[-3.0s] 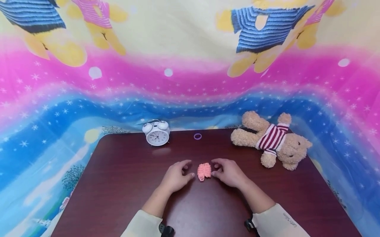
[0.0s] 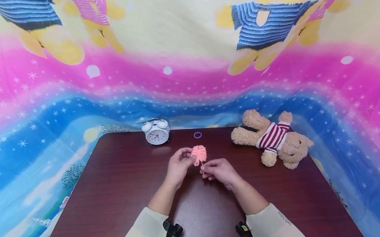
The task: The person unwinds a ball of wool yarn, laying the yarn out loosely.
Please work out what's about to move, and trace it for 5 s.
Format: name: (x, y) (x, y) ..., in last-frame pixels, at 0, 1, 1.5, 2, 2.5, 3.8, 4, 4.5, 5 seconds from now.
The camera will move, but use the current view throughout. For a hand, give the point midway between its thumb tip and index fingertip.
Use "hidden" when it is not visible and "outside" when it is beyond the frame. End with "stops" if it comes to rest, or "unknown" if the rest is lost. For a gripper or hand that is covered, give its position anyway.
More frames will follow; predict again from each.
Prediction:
peach-pink ball of yarn: (199, 153) (196, 161) (191, 159) (184, 157) (181, 161) (168, 162) (164, 163) (153, 163) (142, 165)
left hand: (191, 154) (188, 162) (184, 159) (179, 155) (178, 159) (165, 159) (161, 159) (149, 160) (139, 161)
right hand: (198, 168) (211, 150) (217, 149) (226, 154) (237, 150) (263, 148) (267, 147) (277, 148) (288, 149)

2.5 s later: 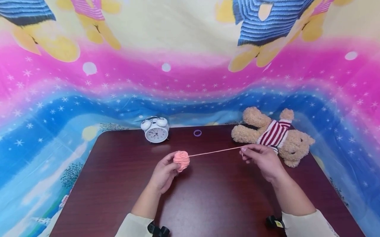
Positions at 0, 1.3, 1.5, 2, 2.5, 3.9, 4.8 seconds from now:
peach-pink ball of yarn: (181, 160) (168, 161) (164, 162) (152, 162) (141, 164) (106, 167) (116, 163)
left hand: (178, 158) (164, 158) (160, 158) (149, 159) (138, 159) (102, 163) (110, 160)
right hand: (238, 149) (264, 146) (268, 146) (278, 147) (289, 148) (307, 158) (301, 168)

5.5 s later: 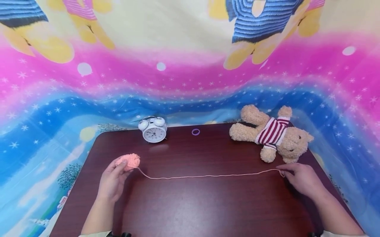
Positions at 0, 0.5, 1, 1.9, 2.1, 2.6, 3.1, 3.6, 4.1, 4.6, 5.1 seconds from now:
peach-pink ball of yarn: (129, 161) (138, 160) (145, 159) (154, 161) (158, 159) (170, 158) (176, 159) (176, 161) (173, 163) (170, 160) (165, 158)
left hand: (125, 158) (133, 157) (140, 156) (149, 157) (153, 156) (165, 155) (171, 157) (173, 160) (170, 161) (165, 158) (161, 156)
right hand: (276, 169) (268, 163) (247, 159) (215, 160) (205, 162) (184, 167) (180, 168) (187, 158) (197, 150) (205, 151) (211, 154)

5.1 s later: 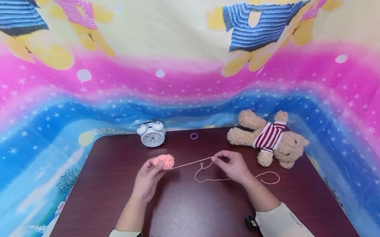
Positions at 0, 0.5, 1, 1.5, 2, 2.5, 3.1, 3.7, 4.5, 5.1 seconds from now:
peach-pink ball of yarn: (164, 162) (163, 163) (157, 165) (149, 163) (142, 165) (136, 165) (127, 167) (117, 168) (120, 168) (129, 167)
left hand: (159, 161) (158, 161) (152, 162) (145, 161) (138, 162) (131, 163) (123, 165) (112, 167) (115, 166) (124, 165)
right hand: (209, 159) (221, 156) (230, 154) (243, 155) (256, 156) (272, 157) (289, 159) (304, 164) (291, 167) (268, 169)

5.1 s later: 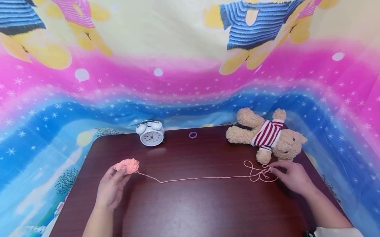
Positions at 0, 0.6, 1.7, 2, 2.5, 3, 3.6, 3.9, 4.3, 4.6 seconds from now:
peach-pink ball of yarn: (128, 166) (133, 165) (150, 161) (156, 160) (165, 159) (172, 159) (168, 158) (166, 158) (161, 160) (158, 161)
left hand: (123, 164) (129, 163) (145, 159) (150, 159) (160, 158) (167, 157) (163, 156) (161, 157) (157, 158) (154, 159)
right hand: (267, 167) (254, 163) (211, 163) (200, 165) (184, 169) (177, 170) (183, 171) (187, 170) (194, 167) (201, 164)

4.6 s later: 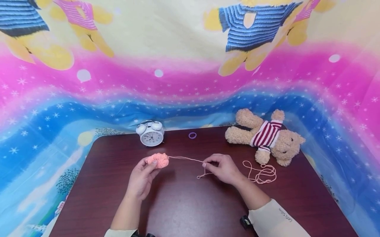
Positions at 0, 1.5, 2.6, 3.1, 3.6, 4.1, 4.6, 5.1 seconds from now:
peach-pink ball of yarn: (158, 161) (143, 163) (126, 167) (118, 169) (110, 170) (103, 172) (94, 173) (93, 174)
left hand: (154, 159) (139, 161) (122, 166) (114, 167) (106, 169) (98, 169) (88, 169) (84, 170)
right hand: (200, 164) (235, 158) (263, 160) (276, 159) (287, 162) (292, 162) stops

